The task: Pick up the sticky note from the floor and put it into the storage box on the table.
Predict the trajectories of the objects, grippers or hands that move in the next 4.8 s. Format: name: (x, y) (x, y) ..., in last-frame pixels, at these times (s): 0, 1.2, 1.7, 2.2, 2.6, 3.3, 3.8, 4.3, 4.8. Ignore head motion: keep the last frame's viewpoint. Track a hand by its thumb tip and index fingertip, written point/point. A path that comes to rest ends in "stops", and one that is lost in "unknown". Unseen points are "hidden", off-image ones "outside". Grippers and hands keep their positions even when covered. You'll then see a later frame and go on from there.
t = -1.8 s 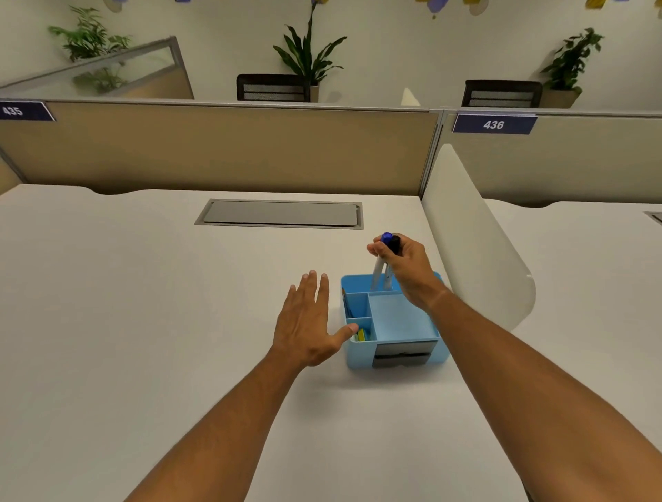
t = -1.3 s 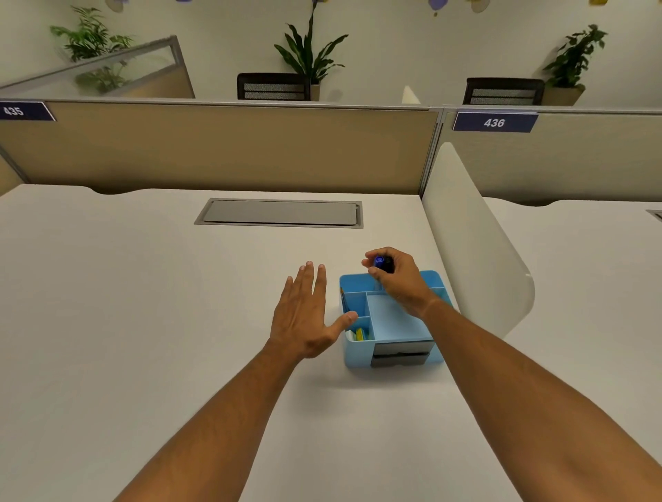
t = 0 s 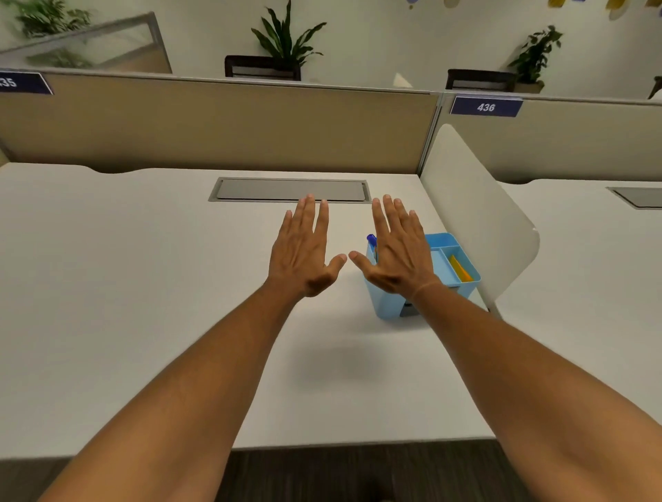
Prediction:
left hand: (346, 251)/(324, 201) outside outside outside outside outside outside outside outside
right hand: (352, 250)/(377, 201) outside/(302, 444) outside outside outside outside outside outside outside

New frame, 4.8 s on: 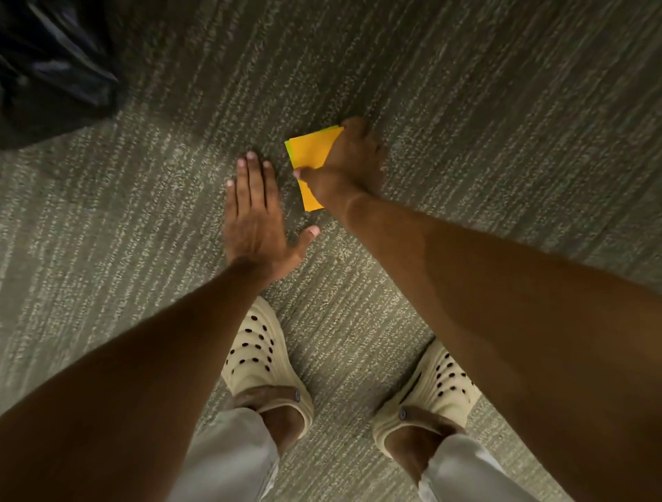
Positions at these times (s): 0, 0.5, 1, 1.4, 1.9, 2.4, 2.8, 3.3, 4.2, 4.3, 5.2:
orange sticky note pad: (316, 164) (328, 172) (388, 118) hidden hidden hidden hidden hidden hidden hidden hidden
yellow-green sticky note pad: (290, 154) (323, 133) (383, 94) hidden hidden hidden hidden hidden hidden hidden hidden
left hand: (318, 221)/(262, 164) (317, 220)/(264, 156) (338, 207)/(279, 84) unknown
right hand: (296, 170)/(346, 128) (308, 168)/(329, 155) (383, 137)/(386, 117) unknown

